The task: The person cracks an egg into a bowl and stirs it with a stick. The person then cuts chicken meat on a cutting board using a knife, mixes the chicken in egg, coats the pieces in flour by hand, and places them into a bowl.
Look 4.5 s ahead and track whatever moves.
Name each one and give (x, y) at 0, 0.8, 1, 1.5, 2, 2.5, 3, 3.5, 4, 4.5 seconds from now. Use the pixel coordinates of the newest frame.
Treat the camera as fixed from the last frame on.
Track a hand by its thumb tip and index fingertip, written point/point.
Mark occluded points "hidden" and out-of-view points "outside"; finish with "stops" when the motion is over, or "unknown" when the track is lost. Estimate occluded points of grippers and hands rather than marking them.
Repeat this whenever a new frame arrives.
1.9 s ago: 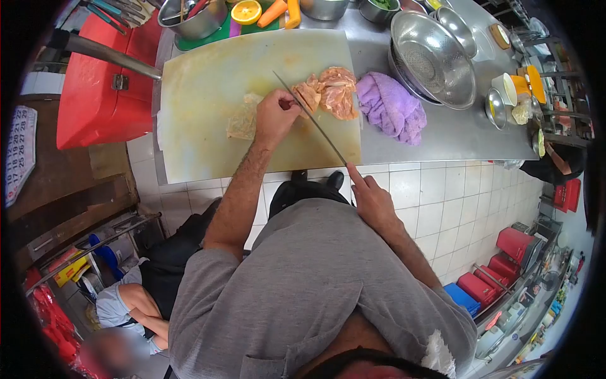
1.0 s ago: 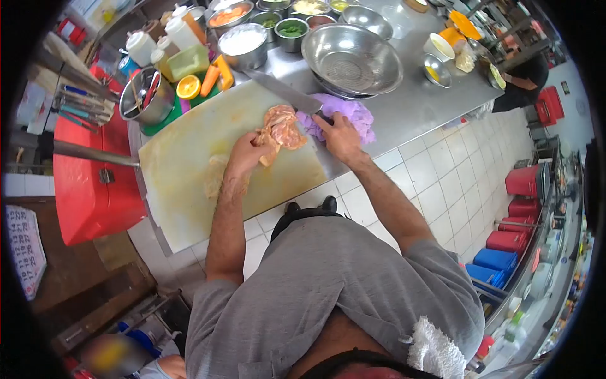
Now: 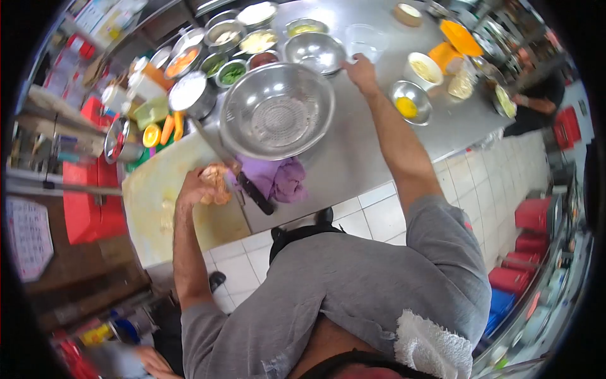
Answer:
chef's knife with black handle: (232, 168) (232, 168) (232, 168) (232, 168) (232, 168) (232, 168) (232, 168) (227, 169) (196, 254) (203, 229)
raw chicken pieces: (216, 183) (188, 173) (180, 155) (365, 135) stops
pale chicken skin scraps: (168, 215) (168, 215) (168, 215) (168, 215) (168, 215) (164, 208) (258, 146) hidden hidden hidden
medium steel mixing bowl: (314, 53) (333, 30) (378, 65) (371, 144) (372, 138) stops
large steel colander: (277, 111) (277, 111) (277, 111) (277, 111) (277, 111) (277, 109) (282, 89) (278, 107) stops
left hand: (217, 191)/(216, 171) (194, 181)/(190, 159) (190, 166)/(182, 140) (372, 143)/(366, 126) (201, 207)/(189, 195) (168, 217)/(166, 216) (242, 170)/(232, 153) (231, 224)/(224, 218) (184, 236)/(177, 224) (269, 198)/(259, 176)
right hand: (343, 61)/(356, 56) (362, 29)/(367, 30) (415, 77)/(417, 78) (399, 155)/(403, 151) (385, 145)/(394, 130) (299, 144)/(307, 137) (302, 136)/(310, 123) (240, 207)/(233, 189) (228, 277)/(219, 263) (237, 264)/(235, 253)

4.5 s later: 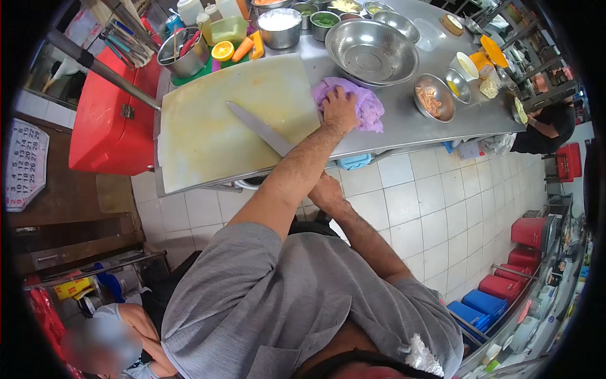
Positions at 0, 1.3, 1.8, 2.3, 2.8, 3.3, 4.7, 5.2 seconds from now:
chef's knife with black handle: (276, 141) (340, 111) (354, 181) (285, 104) (294, 109) stops
left hand: (357, 120)/(352, 98) (322, 121)/(317, 106) (309, 74)/(307, 57) (337, 105)/(332, 91) (427, 116)/(419, 112) (439, 113)/(434, 113) (429, 101)/(428, 106) (425, 101)/(424, 108)
right hand: (310, 182)/(308, 171) (350, 152)/(357, 133) (372, 232)/(377, 213) (323, 133)/(317, 120) (470, 95)/(469, 88) (459, 82)/(456, 79) (438, 98)/(433, 83) (436, 106)/(429, 88)

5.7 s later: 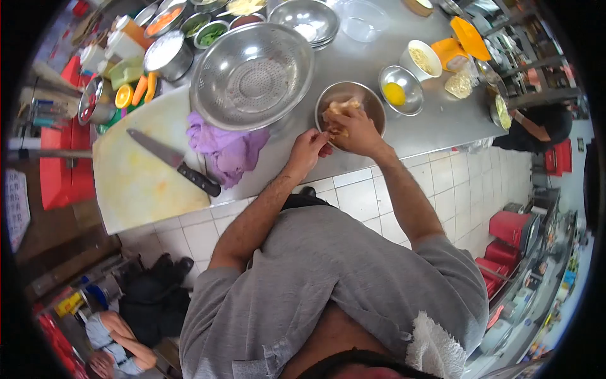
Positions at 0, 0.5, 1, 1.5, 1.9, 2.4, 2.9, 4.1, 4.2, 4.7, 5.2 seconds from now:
raw chicken pieces: (341, 114) (341, 115) (343, 124) (338, 122) (340, 117) hidden hidden (290, 138) (287, 138) (289, 143) (289, 145)
medium steel mixing bowl: (350, 116) (349, 122) (349, 122) (349, 122) (349, 122) (349, 122) (349, 122) (303, 144) (297, 142) (287, 151) (287, 151)
blue plastic lid: (230, 189) (230, 189) (230, 189) (230, 189) (230, 189) (230, 189) (232, 187) (146, 316) (129, 297) (95, 206) (92, 212)
clear plastic flour tub: hidden hidden hidden (236, 190) (236, 190) (236, 190) (237, 187) (159, 297) (146, 275) (122, 179) (122, 179)
left hand: (327, 134)/(328, 141) (237, 140)/(217, 132) (246, 196)/(235, 185) (236, 250)/(232, 246) (248, 226)/(247, 223) (250, 185)/(246, 185) (236, 181)/(235, 181) (175, 347)/(169, 338) (156, 330)/(149, 319) (119, 265)/(121, 257) (118, 269)/(117, 258)
right hand: (340, 129)/(336, 108) (344, 113)/(342, 99) (330, 125)/(327, 111) (335, 134)/(325, 118) (335, 130)/(323, 118) (340, 126)/(327, 117) (331, 132)/(327, 115) (286, 153)/(282, 143) (281, 150)/(276, 139) (281, 151)/(275, 135) (276, 149)/(271, 137)

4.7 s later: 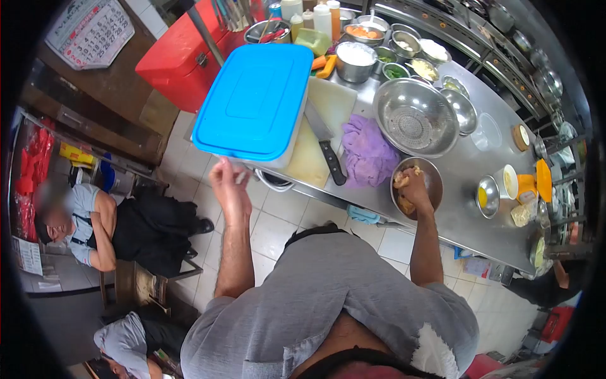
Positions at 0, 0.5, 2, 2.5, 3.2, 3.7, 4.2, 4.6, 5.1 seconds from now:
raw chicken pieces: (405, 187) (406, 188) (393, 185) (392, 187) (390, 188) (387, 181) (390, 185) (385, 175) (384, 181)
medium steel mixing bowl: (417, 189) (417, 189) (417, 189) (417, 189) (417, 189) (417, 189) (398, 191) (396, 183) (392, 183)
blue plastic lid: (255, 99) (248, 100) (276, 102) (270, 100) (174, 67) (177, 58) (183, 50) stops
clear plastic flour tub: (262, 117) (262, 117) (262, 117) (262, 117) (262, 117) (262, 117) (262, 117) (265, 106) (272, 108)
left hand: (224, 161)/(226, 158) (229, 160)/(225, 154) (274, 40)/(271, 40) (279, 37)/(272, 38) (121, 66)/(125, 68) (160, 76)/(161, 76) (183, 59)/(186, 62) (220, 106)/(226, 92) (223, 100)/(220, 86)
right hand: (402, 188)/(405, 174) (401, 183)/(403, 173) (386, 185)/(386, 170) (383, 185)/(389, 174) (387, 186)/(388, 174) (380, 176)/(389, 167) (382, 196)/(397, 172) (380, 186)/(391, 163) (382, 174)/(389, 171)

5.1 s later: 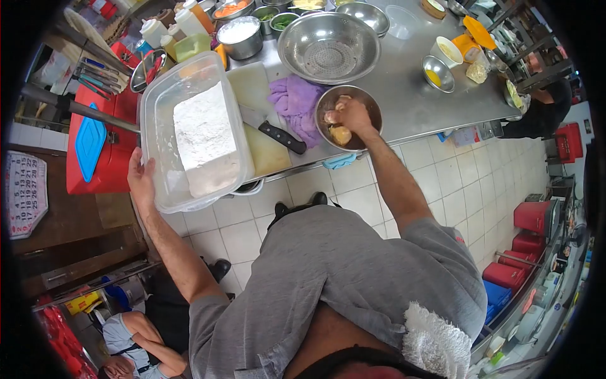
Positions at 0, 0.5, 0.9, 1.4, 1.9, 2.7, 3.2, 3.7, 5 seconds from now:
raw chicken pieces: (338, 121) (350, 119) (350, 121) (348, 115) (194, 135) (215, 141) stops
right hand: (333, 116)/(337, 110) (351, 101)/(351, 89) (352, 108)/(353, 93) (354, 96)/(349, 84) (188, 150)/(178, 142) (332, 123)/(331, 108) (352, 106)/(352, 97) (195, 131)/(182, 131) (339, 124)/(338, 122)

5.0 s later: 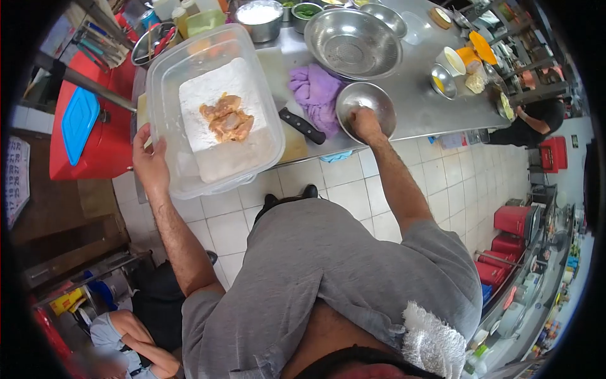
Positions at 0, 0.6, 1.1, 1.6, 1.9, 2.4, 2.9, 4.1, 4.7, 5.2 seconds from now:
left hand: (161, 140)/(148, 126) (159, 141)/(146, 124) (197, 79)/(201, 67) (231, 77)/(230, 70) (244, 86)/(239, 79) (223, 89)/(225, 80) (228, 79)/(228, 71) (227, 82)/(229, 69) (222, 73)/(227, 67) (216, 56)/(222, 46)
right hand: (354, 118)/(353, 116) (312, 74)/(310, 68) (224, 62)/(208, 62) (391, 104)/(387, 97) (392, 116)/(389, 111) (388, 116)/(387, 111) (393, 124)/(391, 118) (383, 131)/(390, 123) (381, 128)/(388, 117) (375, 129)/(382, 120)

